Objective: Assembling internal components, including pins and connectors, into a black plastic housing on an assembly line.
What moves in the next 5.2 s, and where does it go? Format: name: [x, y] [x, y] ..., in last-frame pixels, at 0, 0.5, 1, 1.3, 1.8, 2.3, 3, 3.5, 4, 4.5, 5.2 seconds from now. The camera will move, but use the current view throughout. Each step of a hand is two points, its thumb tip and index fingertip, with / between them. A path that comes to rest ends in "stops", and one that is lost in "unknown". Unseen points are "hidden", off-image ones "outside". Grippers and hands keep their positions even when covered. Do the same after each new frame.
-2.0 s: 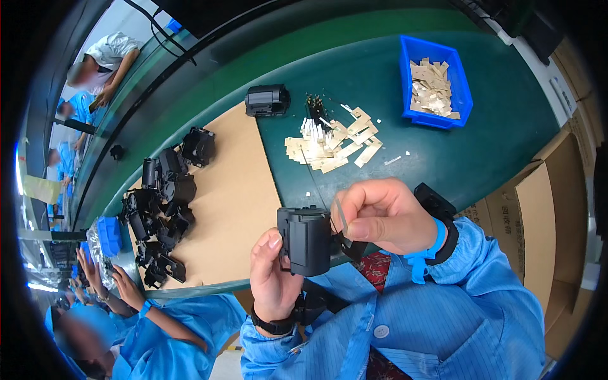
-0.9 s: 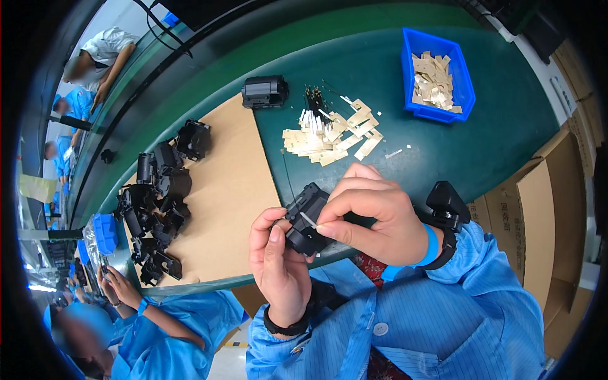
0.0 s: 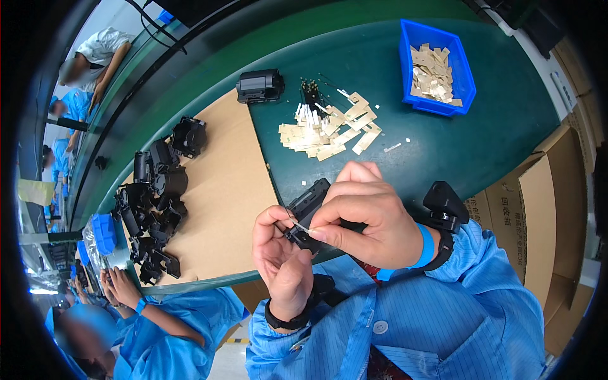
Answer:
black plastic housing: [308, 215] [309, 215] [308, 215] [307, 216] [307, 216] [307, 215] [307, 214] [317, 221] [313, 223] [315, 222] [314, 228]
left hand: [303, 249]/[280, 209] [301, 247]/[278, 207] [301, 246]/[278, 208] [302, 247]/[278, 209] [303, 247]/[278, 210] [306, 247]/[282, 214] [309, 243]/[282, 216] [307, 248]/[281, 218] [297, 243]/[280, 215] [300, 239]/[277, 205] [292, 230]/[279, 194]
right hand: [320, 231]/[322, 229] [320, 232]/[321, 230] [316, 236]/[320, 230] [315, 234]/[320, 230] [315, 233]/[320, 229] [316, 233]/[320, 229] [318, 233]/[316, 228] [329, 207]/[312, 181] [326, 210]/[310, 186] [330, 212]/[314, 189] [326, 219]/[311, 192]

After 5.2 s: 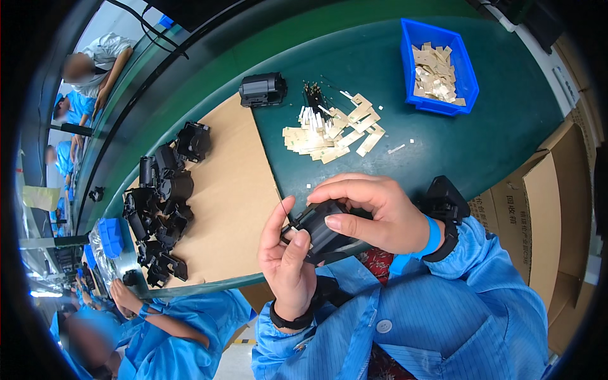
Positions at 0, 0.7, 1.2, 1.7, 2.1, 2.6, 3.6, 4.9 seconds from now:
black plastic housing: [319, 231] [306, 214] [299, 213] [290, 213] [283, 214] [289, 211] [311, 212] [307, 213]
flexible antenna strip with wire: [296, 231] [289, 226] [279, 227] [282, 232] [279, 233] [282, 229] [293, 226] [284, 231]
left hand: [297, 233]/[284, 197] [302, 246]/[281, 202] [305, 254]/[266, 212] [312, 251]/[264, 221] [308, 250]/[259, 222] [315, 249]/[264, 217] [321, 263]/[279, 207] [316, 255]/[265, 211]
right hand: [330, 222]/[315, 196] [328, 241]/[335, 222] [327, 246]/[326, 233] [323, 245]/[328, 231] [324, 243]/[332, 232] [331, 229]/[341, 221] [339, 242]/[343, 223] [308, 246]/[307, 166]

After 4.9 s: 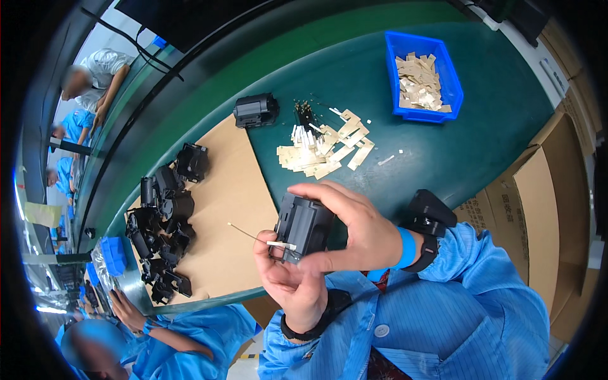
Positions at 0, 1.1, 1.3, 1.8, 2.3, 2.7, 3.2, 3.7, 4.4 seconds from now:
black plastic housing: [303, 227] [130, 126] [112, 204] stops
flexible antenna strip with wire: hidden hidden hidden [315, 175] [306, 241] [309, 252] [333, 252] [330, 241] [310, 245]
tan backing paper: hidden hidden hidden [315, 180] [310, 237] [319, 249] [368, 143] hidden hidden
left hand: [314, 266]/[263, 227] [133, 125]/[127, 129] [149, 134]/[137, 138] [313, 231]/[329, 209] [331, 257]/[335, 240] [328, 257]/[329, 248] [336, 267]/[338, 258] [333, 261]/[332, 239] [317, 262]/[317, 251]
right hand: [306, 258]/[300, 183] [345, 145]/[340, 132] [342, 148]/[334, 139] [338, 176]/[322, 159] [340, 255]/[325, 241] [338, 252]/[325, 242] [385, 149]/[382, 144] [408, 143]/[403, 132] [340, 250]/[325, 237]

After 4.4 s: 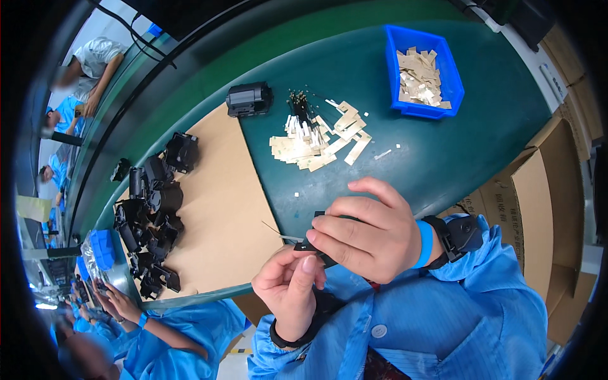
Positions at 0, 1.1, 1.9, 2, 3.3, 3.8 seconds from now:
black plastic housing: [181, 152] [181, 152] [174, 157] [171, 161] [293, 237] [321, 259]
flexible antenna strip with wire: [302, 242] [305, 244] [307, 182] [306, 183] [320, 246] [315, 251]
left hand: [309, 259]/[309, 248] [308, 257]/[307, 247] [177, 163]/[177, 165] [173, 169]/[174, 168] [324, 258]/[310, 231] [327, 284]/[304, 231]
right hand: [334, 248]/[318, 234] [316, 250]/[316, 242] [312, 182]/[318, 178] [313, 182]/[317, 179] [331, 264]/[328, 252] [334, 263]/[334, 257]

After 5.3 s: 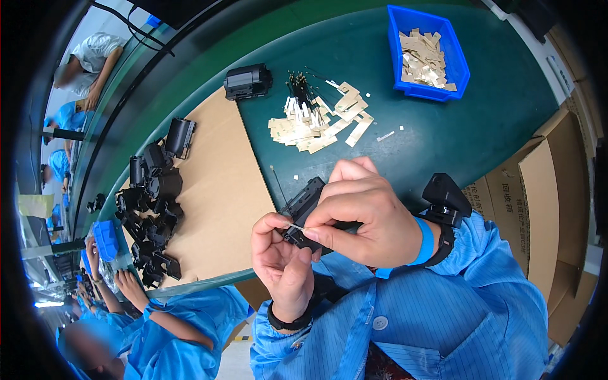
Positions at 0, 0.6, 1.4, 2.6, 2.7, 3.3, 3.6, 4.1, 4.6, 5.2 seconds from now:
black plastic housing: [304, 213] [302, 212] [300, 213] [313, 220] [313, 220] [314, 225] [315, 224] [313, 227] [315, 218] [295, 209]
flexible antenna strip with wire: [297, 227] [294, 225] [292, 225] [292, 219] [292, 219] [295, 224] [301, 223] [296, 225] [299, 221] [277, 219]
left hand: [307, 249]/[282, 215] [306, 246]/[278, 216] [307, 244]/[278, 218] [294, 240]/[280, 214] [293, 239]/[279, 214] [294, 236]/[278, 206] [302, 234]/[281, 204] [299, 234]/[284, 205] [280, 229]/[278, 204] [299, 236]/[265, 205]
right hand: [314, 234]/[319, 230] [313, 234]/[317, 230] [312, 231]/[316, 231] [325, 214]/[306, 191] [325, 215]/[306, 192] [330, 221]/[306, 202] [329, 222]/[307, 203] [325, 226]/[303, 206] [325, 209]/[303, 190] [321, 229]/[319, 204]

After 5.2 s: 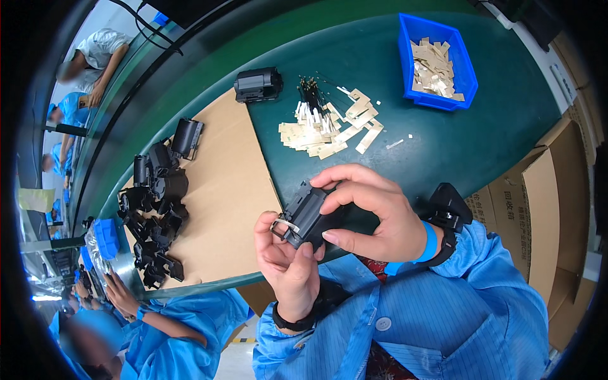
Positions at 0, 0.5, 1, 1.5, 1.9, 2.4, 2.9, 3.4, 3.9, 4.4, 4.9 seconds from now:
black plastic housing: [306, 215] [299, 207] [297, 210] [299, 209] [297, 212] [313, 205] [311, 210] [313, 211] [309, 208] [317, 220] [168, 124]
tan backing paper: hidden [312, 246] [313, 239] [313, 239] [433, 68] hidden hidden hidden hidden hidden hidden
left hand: [309, 242]/[275, 210] [298, 253]/[262, 210] [309, 250]/[266, 219] [309, 245]/[267, 218] [305, 256]/[263, 216] [318, 254]/[274, 207] [320, 244]/[274, 211] [321, 245]/[275, 209] [320, 244]/[268, 207] [321, 245]/[282, 203] [152, 127]/[140, 115]
right hand: [332, 235]/[330, 211] [328, 242]/[326, 234] [326, 239]/[329, 226] [327, 233]/[333, 224] [443, 76]/[450, 72] [366, 205]/[375, 176] [335, 226]/[345, 218] [336, 219]/[347, 213] [332, 210]/[340, 154] [317, 224]/[315, 174] [351, 134]/[350, 123]

